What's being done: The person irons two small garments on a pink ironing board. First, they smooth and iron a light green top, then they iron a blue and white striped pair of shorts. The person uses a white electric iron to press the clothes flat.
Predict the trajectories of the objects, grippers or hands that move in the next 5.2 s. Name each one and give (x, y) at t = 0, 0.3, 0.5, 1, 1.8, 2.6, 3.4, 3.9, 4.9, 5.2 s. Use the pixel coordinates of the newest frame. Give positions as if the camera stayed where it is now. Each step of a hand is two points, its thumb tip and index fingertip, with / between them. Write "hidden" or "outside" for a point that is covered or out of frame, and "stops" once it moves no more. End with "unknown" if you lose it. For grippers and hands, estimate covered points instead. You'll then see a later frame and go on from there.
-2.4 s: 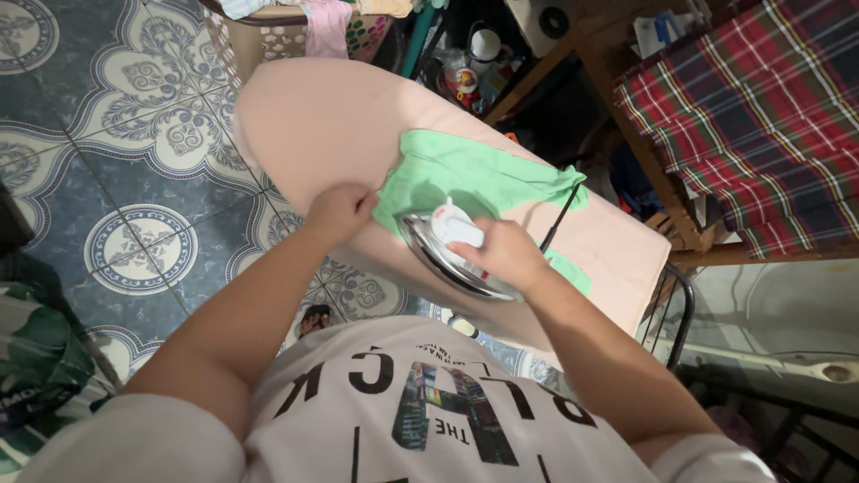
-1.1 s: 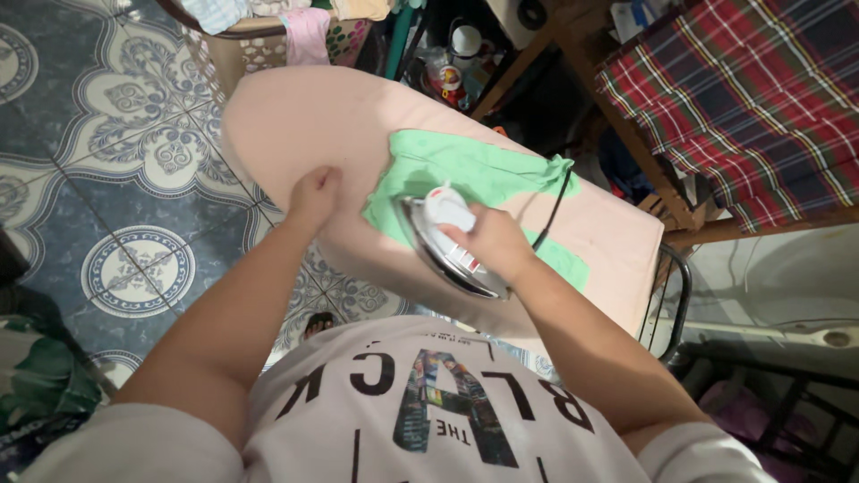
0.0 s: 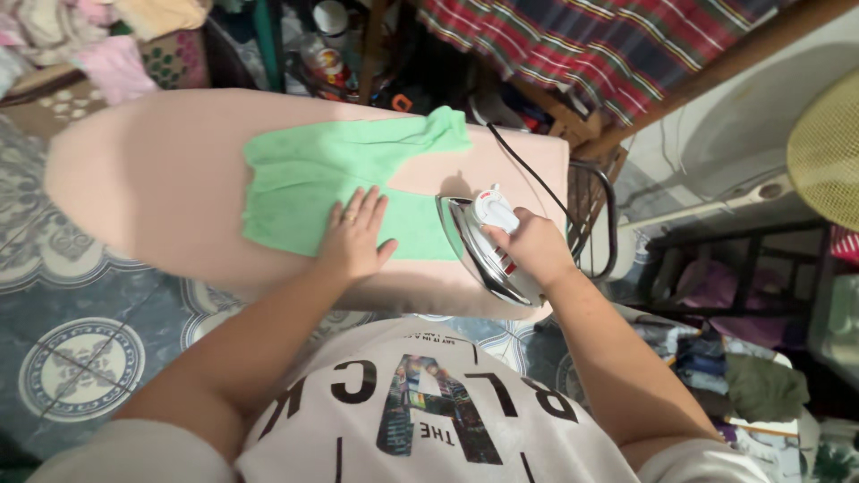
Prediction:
white electric iron: (489, 244) (543, 257) (597, 258) (623, 246) (603, 240) (592, 238) stops
light green baby pants: (342, 185) (342, 185) (350, 198) (348, 203) (337, 203) (355, 223) (348, 229) (356, 257) (355, 230) (357, 228)
left hand: (393, 243)/(382, 198) (423, 249)/(415, 202) (448, 259)/(445, 213) (457, 248)/(458, 220) (279, 201)/(264, 187) (256, 191)/(236, 188) (259, 188)/(236, 181) (246, 214)/(246, 199) (248, 182)/(248, 171) (253, 185)/(223, 181)
right hand: (484, 230)/(510, 228) (539, 240)/(559, 235) (596, 233)/(616, 231) (626, 210)/(641, 221) (573, 200)/(590, 194) (475, 210)/(495, 204) (462, 184)/(475, 182) (473, 245)/(474, 244) (478, 223)/(489, 199) (476, 217)/(483, 210)

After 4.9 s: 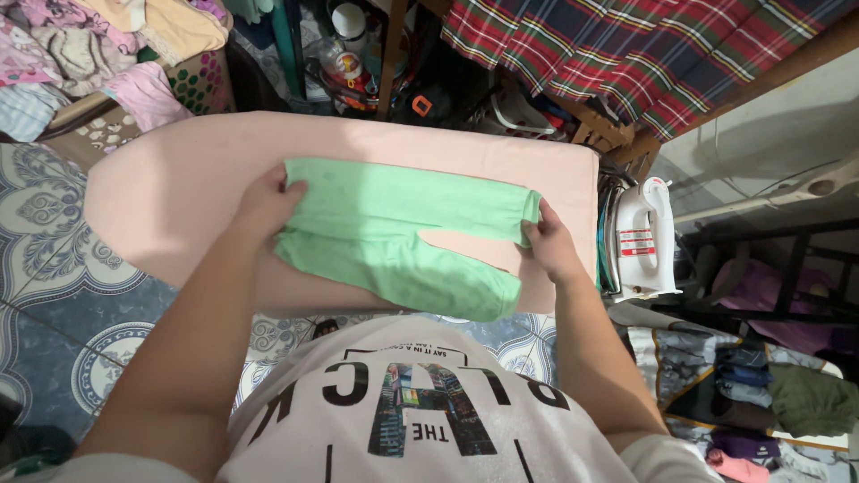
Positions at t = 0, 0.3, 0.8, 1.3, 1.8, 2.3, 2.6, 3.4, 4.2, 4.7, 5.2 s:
left hand: (305, 186)/(304, 175) (311, 188)/(284, 185) (415, 258)/(420, 249) (401, 191)/(402, 188) (403, 178)/(402, 176) (387, 154)/(379, 144) (301, 170)/(283, 177) (322, 193)/(292, 145) (319, 212)/(288, 149) (417, 233)/(414, 222) (421, 212)/(419, 212)
right hand: (524, 223)/(535, 198) (521, 217)/(528, 210) (532, 200)/(579, 165) (523, 201)/(560, 164) (524, 202)/(561, 164) (524, 201)/(555, 166) (520, 198)/(516, 185) (530, 208)/(559, 167) (533, 207)/(559, 165) (533, 211)/(561, 165) (533, 219)/(543, 176)

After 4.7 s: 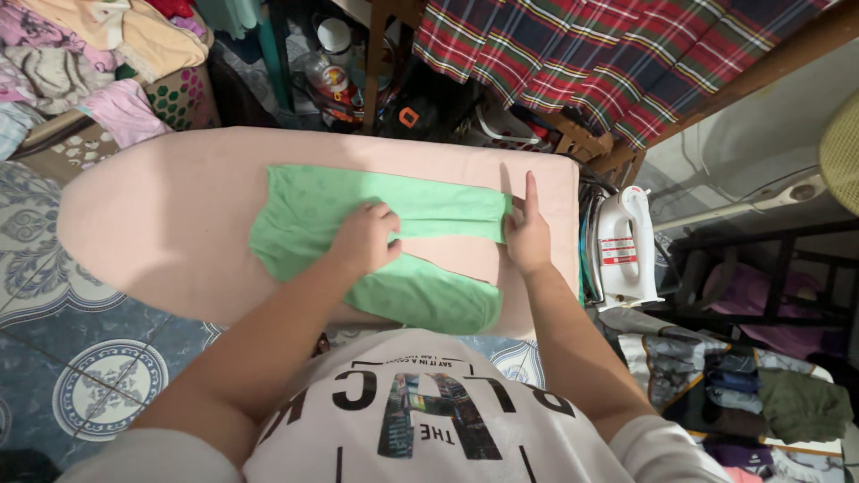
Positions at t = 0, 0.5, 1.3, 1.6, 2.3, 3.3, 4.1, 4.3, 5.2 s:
white electric iron: (624, 248) (624, 248) (605, 242) (613, 242) (425, 222) (369, 215) (479, 235) (472, 238) (338, 206)
light green baby pants: (376, 235) (374, 241) (355, 242) (355, 242) (351, 251) (347, 257) (362, 248) (363, 247) (356, 253)
left hand: (396, 245)/(393, 234) (400, 224)/(398, 224) (403, 236)/(402, 195) (402, 234)/(400, 192) (274, 197)/(245, 199) (266, 191)/(262, 197) (264, 190)/(261, 199) (261, 191)/(261, 197) (272, 205)/(272, 214)
right hand: (510, 219)/(534, 173) (511, 227)/(517, 185) (612, 212)/(623, 222) (615, 208)/(635, 217) (425, 217)/(443, 199) (365, 208)/(386, 187) (482, 221)/(506, 213) (481, 235)/(496, 216) (341, 196)/(365, 176)

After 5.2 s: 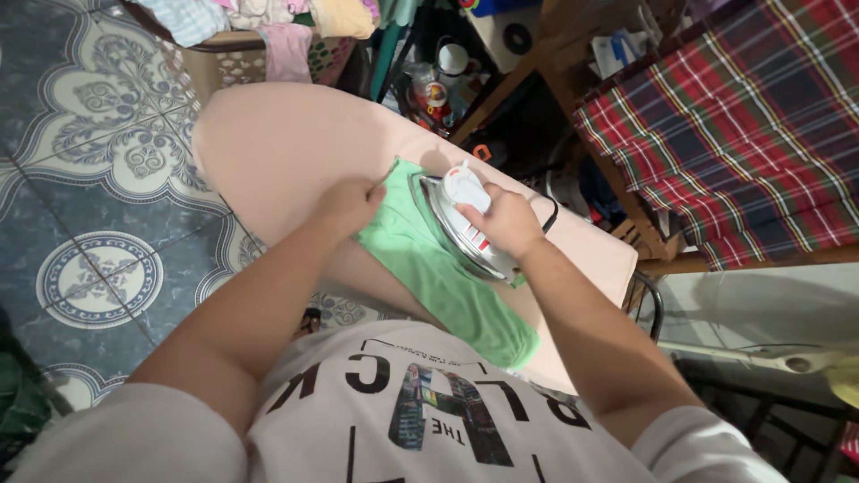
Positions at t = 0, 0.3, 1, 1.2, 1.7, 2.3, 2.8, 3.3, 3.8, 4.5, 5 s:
white electric iron: (464, 220) (456, 213) (555, 268) (617, 294) (544, 274) (565, 293) (595, 306) (532, 264) (594, 308) (690, 370) (678, 365)
light green baby pants: (432, 262) (431, 261) (451, 257) (460, 261) (448, 259) (452, 258) (416, 237) (412, 236) (433, 246) (561, 316) (605, 329)
left hand: (382, 189)/(374, 196) (381, 185)/(374, 193) (398, 188)/(380, 196) (407, 169)/(393, 172) (381, 171)/(369, 165) (395, 189)/(372, 173) (326, 141)/(311, 147) (338, 141)/(335, 140) (368, 178)/(346, 165) (583, 285)/(571, 266) (617, 321)/(602, 305)
right hand: (460, 210)/(482, 199) (449, 199)/(476, 188) (553, 244)/(573, 238) (614, 259)/(642, 263) (540, 248)/(560, 246) (560, 269)/(580, 271) (590, 294)/(607, 291) (515, 258)/(533, 245) (583, 292)/(596, 287) (698, 335)/(707, 349) (683, 332)/(694, 345)

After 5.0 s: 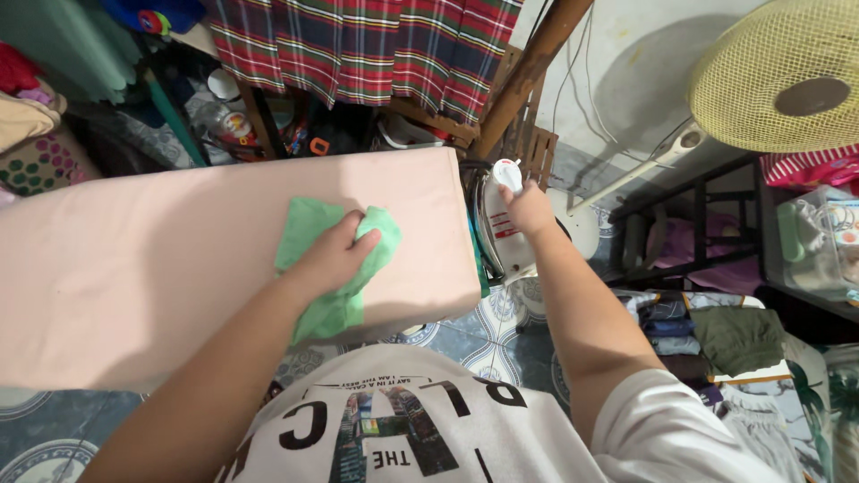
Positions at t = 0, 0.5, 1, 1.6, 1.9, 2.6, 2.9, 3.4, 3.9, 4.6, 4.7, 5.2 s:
white electric iron: (505, 221) (524, 229) stops
light green baby pants: (329, 262) (314, 272) (397, 295) (558, 362) (549, 355) (543, 390) (546, 382) (537, 384) (671, 428) hidden hidden hidden
left hand: (378, 236)/(370, 227) (402, 270)/(402, 255) (489, 308)/(497, 291) (544, 333)/(535, 298) (523, 334)/(508, 302) (474, 395)/(485, 367) (484, 374)/(491, 341) (471, 386)/(468, 365) (494, 405)/(490, 388) (302, 395)/(301, 377) (247, 398)/(247, 379) outside
right hand: (501, 188)/(524, 191) (417, 265)/(407, 249) (358, 394)/(344, 372) (544, 334)/(544, 315) (540, 335)/(536, 320) (557, 381)/(554, 368) (568, 379)/(589, 355) (575, 446)/(577, 424) (541, 424)/(536, 393) (359, 389)/(346, 346) (308, 376)/(293, 334) (48, 331)/(21, 292)

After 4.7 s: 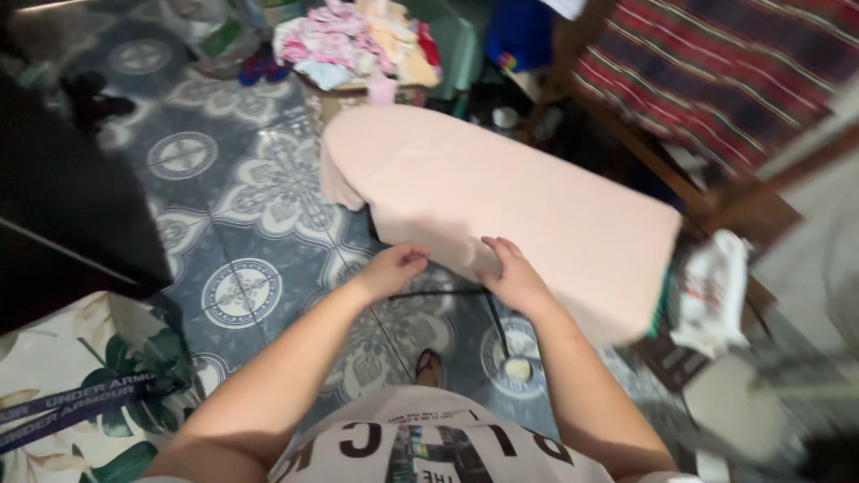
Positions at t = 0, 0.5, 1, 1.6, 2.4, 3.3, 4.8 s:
blue and white striped garment: (325, 75) (325, 75) outside outside (325, 54) (451, 108) (510, 172)
left hand: (425, 263)/(429, 254) (286, 167)/(291, 161) (259, 91)/(240, 74) (314, 128)/(316, 121) (325, 86)/(323, 82) (528, 195)/(531, 192) (515, 192)/(510, 199)
right hand: (478, 272)/(485, 239) (362, 146)/(364, 120) (338, 117)/(339, 96) (324, 109)/(318, 115) (426, 126)/(415, 108) (512, 191)/(503, 185) (486, 171)/(484, 163)

